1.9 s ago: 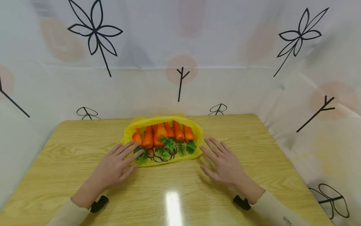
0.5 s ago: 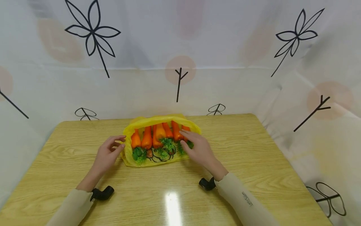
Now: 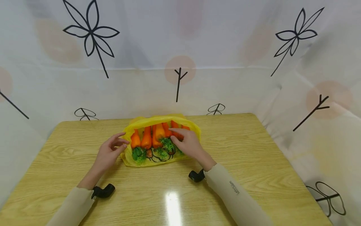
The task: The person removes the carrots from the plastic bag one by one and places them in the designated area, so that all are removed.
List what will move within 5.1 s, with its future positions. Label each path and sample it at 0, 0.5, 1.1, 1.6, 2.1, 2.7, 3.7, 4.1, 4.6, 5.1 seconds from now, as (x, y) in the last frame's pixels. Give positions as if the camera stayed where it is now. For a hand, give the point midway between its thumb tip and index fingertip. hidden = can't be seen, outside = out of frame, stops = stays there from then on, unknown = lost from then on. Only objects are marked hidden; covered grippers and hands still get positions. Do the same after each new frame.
light orange carrot: (160, 131) (160, 131) (160, 133) (161, 134) (167, 135) (188, 139) (218, 136) (215, 139) (210, 139) (206, 138)
right hand: (174, 133) (163, 132) (160, 138) (166, 140) (175, 140) (200, 144) (231, 141) (226, 142) (219, 143) (215, 144)

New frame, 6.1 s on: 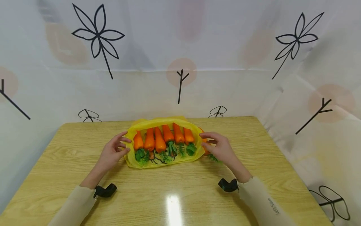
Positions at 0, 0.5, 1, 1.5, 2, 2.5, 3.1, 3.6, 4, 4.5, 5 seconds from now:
orange carrot with feathery leaves: (160, 141) (160, 141) (160, 141) (158, 139) (157, 139) (158, 138) (163, 136) (177, 138) (193, 141) (214, 145) (224, 143)
right hand: (206, 140) (183, 142) (168, 142) (160, 146) (160, 145) (161, 142) (169, 139) (187, 143) (204, 147) (227, 150) (235, 146)

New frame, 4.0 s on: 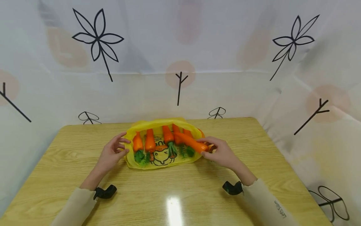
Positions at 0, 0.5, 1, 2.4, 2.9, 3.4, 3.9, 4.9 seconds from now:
orange carrot with feathery leaves: (192, 143) (213, 146) (223, 145) (213, 142) stops
orange carrot with thick green stems: (168, 135) (168, 135) (168, 135) (168, 135) (168, 135) (168, 135) (166, 134) (162, 139)
right hand: (204, 148) (226, 151) (234, 147) (226, 141) (205, 142) (181, 140) (171, 138) (167, 145)

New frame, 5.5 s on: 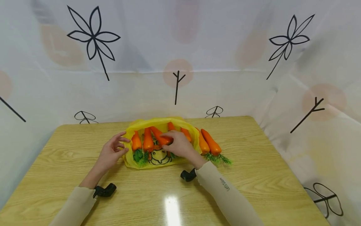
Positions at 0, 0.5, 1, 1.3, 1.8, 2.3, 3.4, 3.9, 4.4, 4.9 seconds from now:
orange carrot with thick green stems: (160, 136) (166, 138) (180, 142) (192, 146) (214, 148) (225, 146) (221, 143) stops
right hand: (166, 142) (173, 143) (189, 148) (202, 152) (224, 154) (235, 152) (232, 146) (229, 143) (204, 146) (184, 142)

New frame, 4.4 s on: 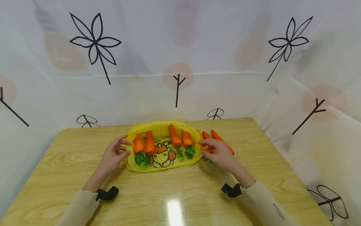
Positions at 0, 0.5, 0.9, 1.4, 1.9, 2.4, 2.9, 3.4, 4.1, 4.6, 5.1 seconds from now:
orange carrot with feathery leaves: (175, 136) (175, 136) (174, 136) (174, 136) (173, 137) (170, 138) (171, 139) (179, 141) (216, 144) (234, 142) (233, 144)
right hand: (205, 148) (185, 144) (180, 142) (176, 146) (175, 147) (176, 147) (180, 144) (191, 144) (232, 145) (250, 145) (247, 146)

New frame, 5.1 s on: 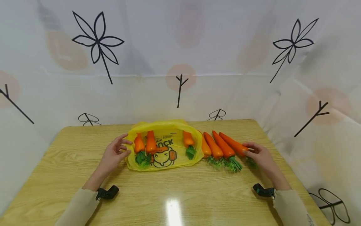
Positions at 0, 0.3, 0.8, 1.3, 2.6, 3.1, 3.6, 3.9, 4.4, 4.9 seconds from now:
orange carrot with broad leaves: (188, 139) (188, 139) (188, 139) (188, 139) (186, 141) (175, 144) (175, 145) (175, 145) (179, 142) (189, 140)
right hand: (249, 148) (247, 149) (245, 141) (218, 141) (183, 147) (180, 151) (181, 150) (182, 149) (185, 146) (197, 143)

